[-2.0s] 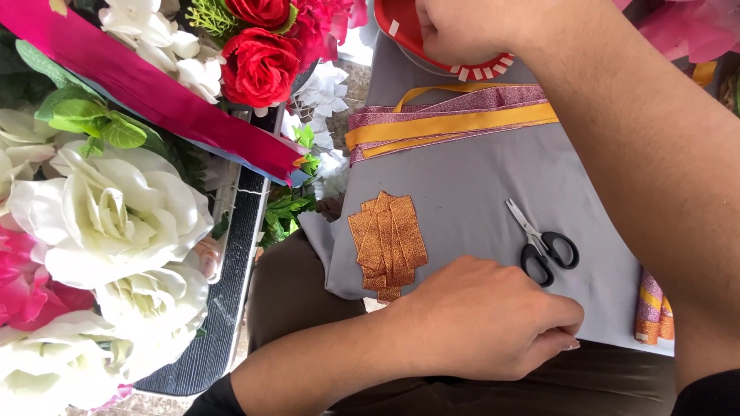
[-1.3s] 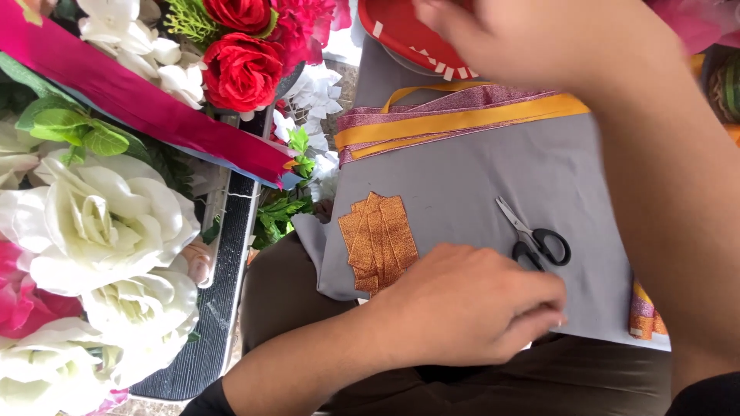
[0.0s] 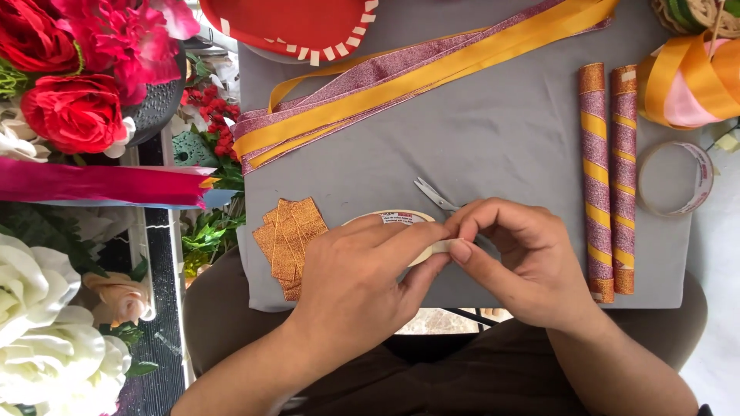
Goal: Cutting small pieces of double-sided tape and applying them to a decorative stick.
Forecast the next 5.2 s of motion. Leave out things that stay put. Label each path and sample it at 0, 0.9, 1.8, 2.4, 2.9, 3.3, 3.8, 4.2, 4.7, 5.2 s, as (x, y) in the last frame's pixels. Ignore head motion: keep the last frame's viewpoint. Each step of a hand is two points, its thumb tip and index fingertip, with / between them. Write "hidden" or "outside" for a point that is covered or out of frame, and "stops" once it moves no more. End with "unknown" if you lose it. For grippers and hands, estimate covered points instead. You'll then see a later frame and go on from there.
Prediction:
roll of cream double-sided tape: (395, 235) (385, 222) (363, 234) (372, 248) (375, 253) (375, 253) (371, 253) (371, 251) (364, 249) (350, 235)
small black-handled scissors: (443, 203) (456, 220) (492, 252) (460, 288) (461, 283) (458, 278) (454, 275) (456, 272) (457, 257) (468, 219)
small cut piece of tape: hidden hidden hidden hidden hidden hidden hidden hidden (438, 223) (433, 201)
left hand: (449, 245)/(444, 236) (431, 227)/(420, 209) (403, 223)/(415, 226) (417, 242)/(417, 242) (425, 249)/(423, 266) (423, 247)/(427, 267) (417, 244)/(424, 262) (416, 242)/(422, 261) (414, 238)/(421, 256) (392, 221)/(402, 235)
right hand: (453, 245)/(459, 252) (454, 230)/(464, 218) (486, 309)/(486, 258) (499, 369)/(457, 295) (490, 359)/(449, 283) (479, 352)/(451, 282) (468, 342)/(458, 288) (465, 333)/(461, 287) (472, 271)/(466, 270) (468, 249)/(490, 217)

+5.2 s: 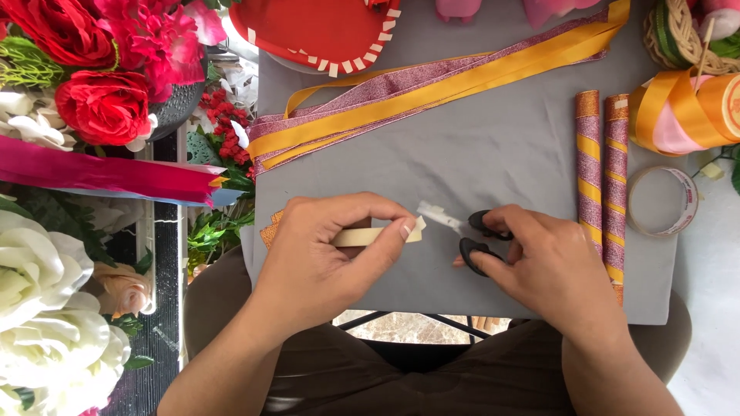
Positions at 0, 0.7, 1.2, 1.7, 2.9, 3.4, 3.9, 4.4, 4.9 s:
roll of cream double-sided tape: (363, 236) (357, 242) (364, 251) (373, 263) (411, 308) (407, 302) (404, 296) (406, 252) (409, 244)
left hand: (404, 224)/(411, 238) (400, 231)/(409, 243) (408, 240)/(415, 252) (409, 260)/(420, 266) (420, 307)/(401, 319) (425, 305)/(402, 314) (419, 298)/(420, 300) (430, 258)/(426, 240) (447, 245)/(433, 239)
right hand: (468, 259)/(490, 228) (482, 259)/(492, 214) (453, 218)/(444, 218) (454, 214)/(451, 209) unknown

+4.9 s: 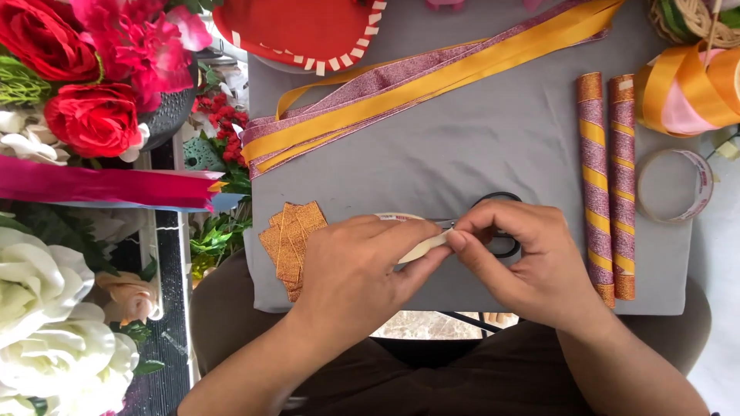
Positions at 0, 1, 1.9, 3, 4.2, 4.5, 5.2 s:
roll of cream double-sided tape: (410, 240) (386, 223) (387, 246) (383, 255) (374, 253) (372, 253) (353, 243)
small black-handled scissors: (483, 225) (476, 222) (473, 280) (465, 278) (461, 274) (462, 268) (461, 228)
small cut piece of tape: hidden hidden hidden hidden (443, 238) (439, 236) (432, 226)
left hand: (450, 240)/(434, 234) (432, 223)/(417, 213) (442, 260)/(428, 232) (431, 246)/(435, 257) (422, 243)/(423, 264) (420, 244)/(414, 268) (401, 230)/(405, 250)
right hand: (451, 235)/(458, 247) (497, 242)/(497, 207) (499, 339)/(462, 289) (475, 334)/(462, 282) (445, 307)/(477, 282) (446, 317)/(479, 278) (478, 256)/(485, 213)

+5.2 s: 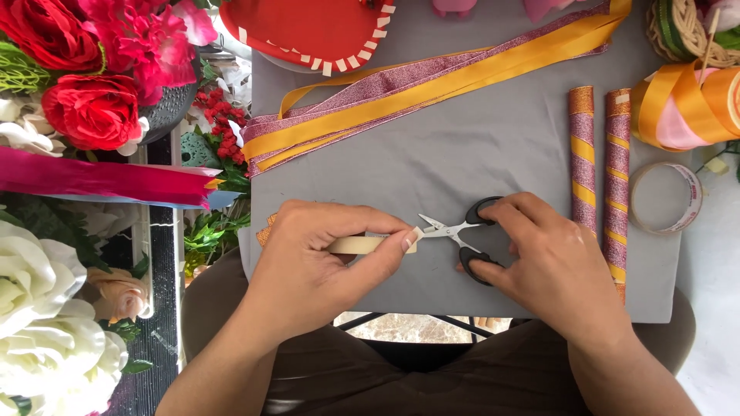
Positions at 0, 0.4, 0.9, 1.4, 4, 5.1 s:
roll of cream double-sided tape: (358, 245) (358, 250) (378, 274) (378, 284) (404, 294) (391, 238)
left hand: (408, 234)/(410, 254) (409, 242)/(412, 258) (423, 271)/(419, 288) (416, 284)/(423, 294) (425, 302)/(419, 299) (446, 254)/(441, 240)
right hand: (476, 262)/(484, 219) (479, 270)/(487, 215) (434, 229)/(431, 223) (437, 244)/(443, 242) (240, 40)/(265, 69) (464, 247)/(466, 251)

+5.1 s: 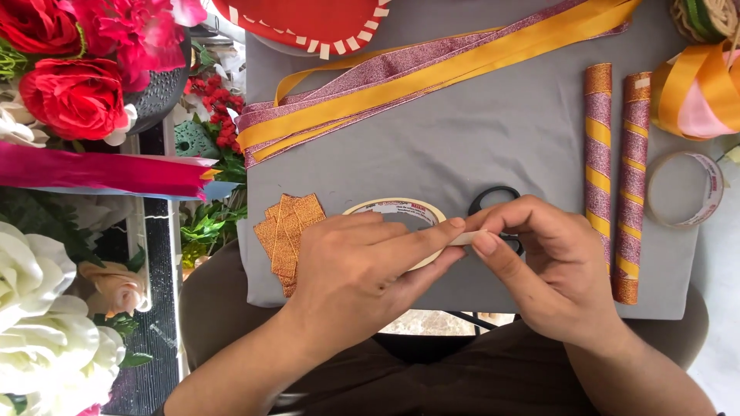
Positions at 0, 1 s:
roll of cream double-sided tape: (399, 226) (383, 227)
small black-handled scissors: (493, 210) (518, 214)
left hand: (458, 244)/(453, 230) (435, 234)/(417, 218)
right hand: (477, 237)/(479, 241) (531, 239)/(530, 208)

